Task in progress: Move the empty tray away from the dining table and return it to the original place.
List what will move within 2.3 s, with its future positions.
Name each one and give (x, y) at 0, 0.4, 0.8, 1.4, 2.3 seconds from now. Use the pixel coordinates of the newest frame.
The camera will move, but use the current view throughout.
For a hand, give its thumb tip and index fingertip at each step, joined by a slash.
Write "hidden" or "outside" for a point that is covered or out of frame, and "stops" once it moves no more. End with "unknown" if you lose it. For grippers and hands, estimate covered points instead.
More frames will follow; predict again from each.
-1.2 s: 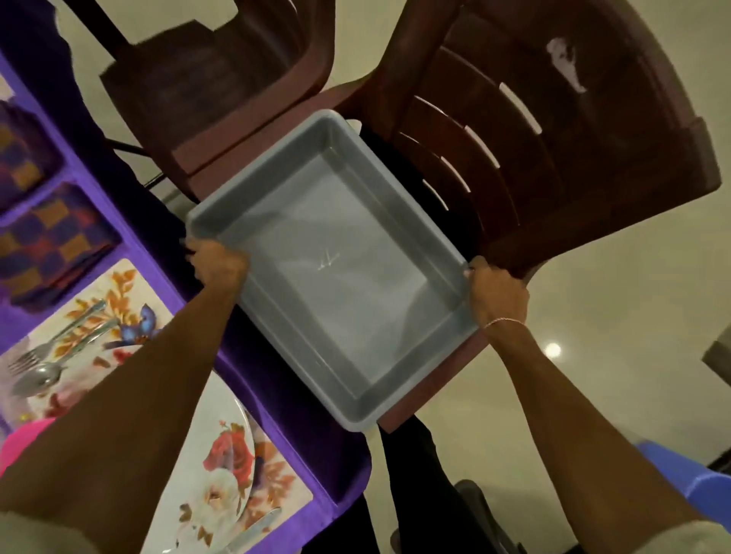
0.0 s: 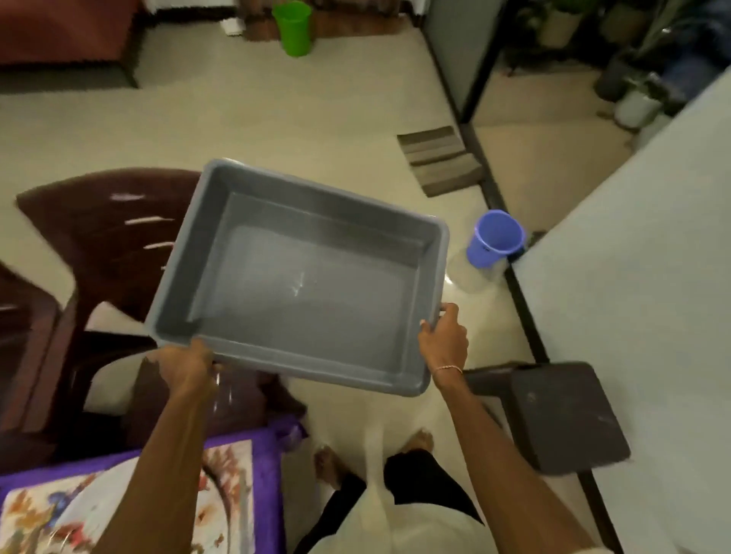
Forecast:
gray plastic tray: (304, 278) (523, 326) (602, 389) (599, 410) (595, 409)
left hand: (204, 344)/(186, 343) (422, 317)/(400, 307) (513, 360)/(493, 343) (529, 368)/(520, 359) (530, 367)/(521, 360)
right hand: (423, 322)/(436, 311) (601, 428)/(617, 430) (638, 518)/(668, 524) (612, 523)/(641, 532) (602, 514)/(627, 524)

